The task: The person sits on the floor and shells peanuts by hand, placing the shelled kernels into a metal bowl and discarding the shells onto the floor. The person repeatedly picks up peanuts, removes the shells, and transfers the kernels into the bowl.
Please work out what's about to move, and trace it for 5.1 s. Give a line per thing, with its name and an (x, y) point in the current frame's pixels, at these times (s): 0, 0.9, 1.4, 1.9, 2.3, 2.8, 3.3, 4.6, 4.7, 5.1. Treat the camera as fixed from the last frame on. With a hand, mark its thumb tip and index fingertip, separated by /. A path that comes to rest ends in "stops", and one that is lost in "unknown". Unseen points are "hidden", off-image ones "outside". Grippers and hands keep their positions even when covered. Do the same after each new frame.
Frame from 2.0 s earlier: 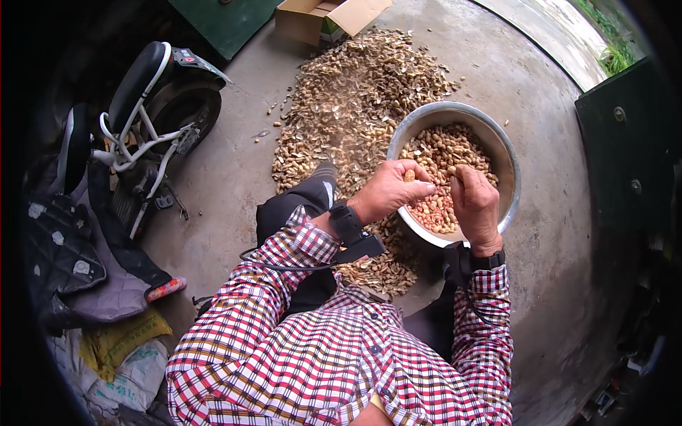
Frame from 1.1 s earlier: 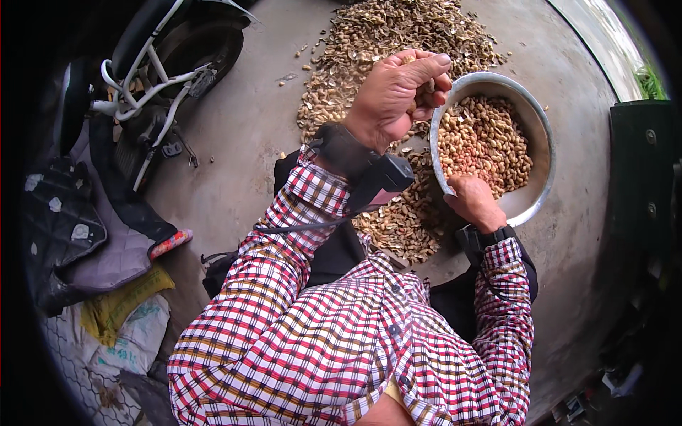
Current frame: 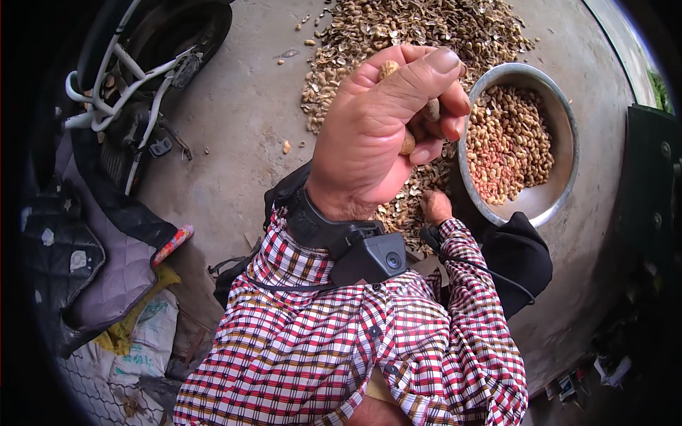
handful of unshelled peanuts: (416, 109) (432, 114) (456, 124) (408, 127) (441, 138) (470, 134) (519, 167) (545, 210) (544, 212) (539, 204)
left hand: (436, 52)/(460, 68) (456, 62)/(477, 76) (481, 75)/(491, 85) (443, 82)/(463, 93) (471, 95)/(480, 104) (503, 96)/(512, 108) (551, 163)/(545, 168) (566, 227)/(563, 223) (566, 229)/(563, 224) (554, 238)/(556, 228)
right hand: (422, 204)/(425, 202) (426, 176)/(429, 170) (486, 136)/(482, 133) (389, 174)/(391, 159) (398, 183)/(400, 175) (419, 189)/(415, 182) (562, 168)/(567, 138) (576, 228)/(563, 228) (575, 229)/(564, 231) (558, 224)/(557, 233)

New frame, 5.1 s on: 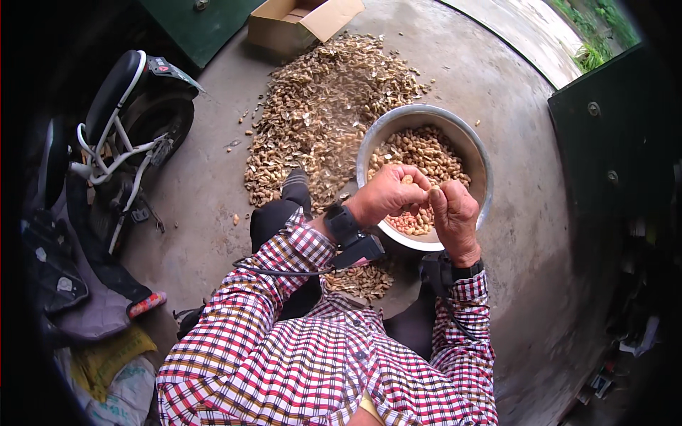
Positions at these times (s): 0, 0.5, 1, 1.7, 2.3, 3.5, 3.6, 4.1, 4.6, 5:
handful of unshelled peanuts: (408, 181) (400, 187) (403, 201) (395, 181) (390, 174) (399, 173) (401, 173) (406, 182) (394, 172) (389, 175)
left hand: (430, 196)/(432, 192) (417, 199)/(418, 200) (418, 189)/(420, 189) (415, 180)/(417, 174) (410, 172)/(413, 176) (416, 162)/(415, 169) (417, 162)/(417, 170) (416, 165)/(420, 171) (397, 144)/(404, 161) (387, 142)/(397, 161)
right hand: (435, 191)/(439, 198) (424, 191)/(430, 202) (433, 179)/(430, 194) (422, 178)/(418, 185) (414, 185)/(418, 191) (428, 168)/(420, 183) (431, 169)/(422, 185) (424, 175)/(421, 184) (415, 189)/(421, 201) (400, 200)/(402, 198)

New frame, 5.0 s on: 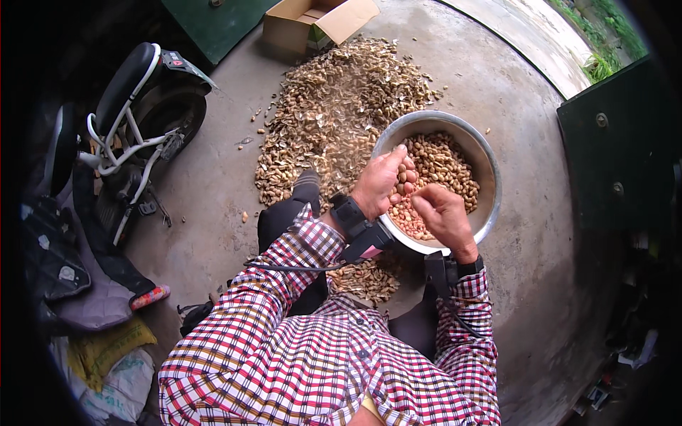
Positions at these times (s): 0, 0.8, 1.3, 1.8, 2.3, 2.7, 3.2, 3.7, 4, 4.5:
handful of unshelled peanuts: (402, 178) (401, 178) (401, 188) (405, 184) (404, 192) (407, 191) (402, 180) (409, 179) (405, 173) (403, 183)
left hand: (401, 145)/(411, 164) (421, 170)/(423, 174) (420, 169)/(419, 172) (422, 176)/(423, 177) (421, 186)/(423, 186) (421, 177)/(420, 174) (422, 179)/(422, 178) (423, 182)/(423, 181) (418, 173)/(423, 167) (419, 177)/(419, 174)
right hand: (412, 204)/(414, 202) (428, 180)/(428, 178) (429, 174)/(425, 178) (430, 172)/(430, 183) (427, 174)/(429, 187) (432, 171)/(432, 186) (428, 173)/(424, 188) (431, 173)/(428, 187) (449, 166)/(437, 168) (426, 177)/(426, 185)

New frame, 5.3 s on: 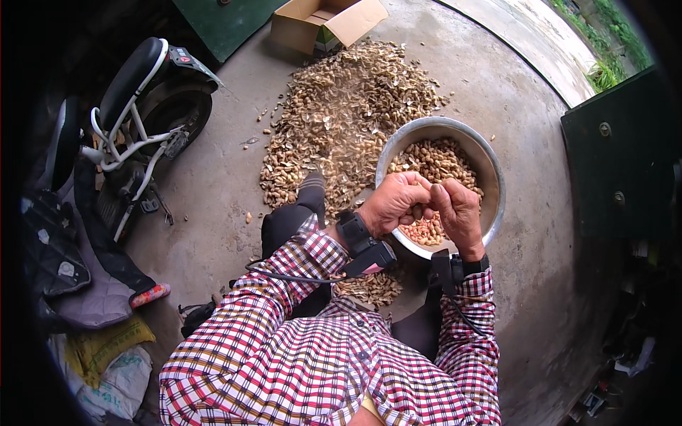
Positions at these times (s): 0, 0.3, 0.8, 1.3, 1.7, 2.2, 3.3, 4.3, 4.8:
handful of unshelled peanuts: (413, 199) (413, 203) (425, 208) (421, 204) (414, 193) (410, 180) (410, 206) (417, 204) (411, 205)
left hand: (430, 191)/(431, 190) (428, 192)/(427, 189) (432, 189)/(433, 186) (434, 186)/(433, 185) (433, 190)/(433, 192) (409, 155)/(419, 175) (431, 203)/(430, 206) (436, 199)/(436, 204) (435, 194)/(434, 202)
right hand: (436, 188)/(440, 199) (435, 188)/(440, 202) (448, 183)/(445, 198) (459, 182)/(457, 199) (440, 185)/(437, 196) (420, 202)/(424, 194) (437, 191)/(435, 202) (443, 186)/(438, 190) (434, 196)/(413, 175)

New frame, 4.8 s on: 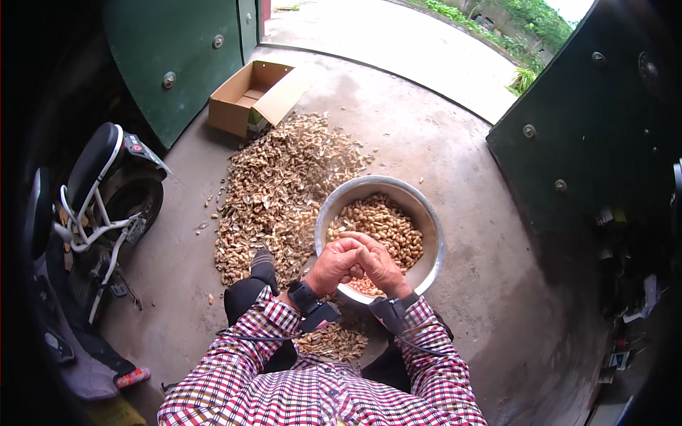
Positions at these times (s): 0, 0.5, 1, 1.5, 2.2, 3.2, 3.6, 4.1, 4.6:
left hand: (364, 247)/(366, 254) (371, 248)/(371, 251) (370, 251)/(370, 253) (364, 236)/(366, 241) (366, 248)/(366, 247) (366, 247)/(365, 248) (363, 245)/(365, 245) (364, 238)/(365, 236) (369, 244)/(369, 240)
right hand: (362, 249)/(344, 236) (357, 249)/(346, 230) (353, 254)/(344, 236) (380, 229)/(361, 230) (376, 231)/(372, 248) (368, 236)/(372, 249) (370, 236)/(371, 249) (373, 233)/(368, 245) (374, 232)/(369, 244)

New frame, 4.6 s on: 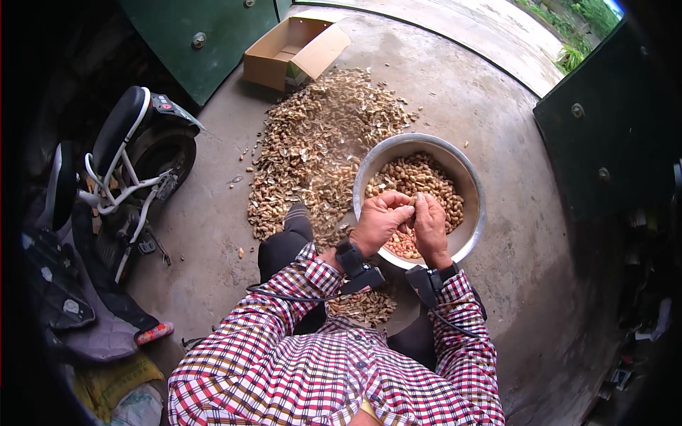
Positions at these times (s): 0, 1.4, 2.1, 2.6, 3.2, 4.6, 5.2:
handful of unshelled peanuts: (399, 217) (397, 224) (382, 234) (377, 215) (378, 205) (388, 221) (389, 218)
left hand: (413, 207)/(413, 204) (408, 204)/(409, 203) (400, 232)/(401, 238) (379, 189)/(387, 191) (382, 184)/(389, 185) (406, 215)/(406, 212) (407, 218)/(408, 216)
right hand: (419, 196)/(412, 208) (419, 201)/(416, 206) (413, 212)/(410, 215) (406, 206)/(399, 208) (400, 211)/(401, 213) (412, 204)/(410, 208) (397, 232)/(387, 192)

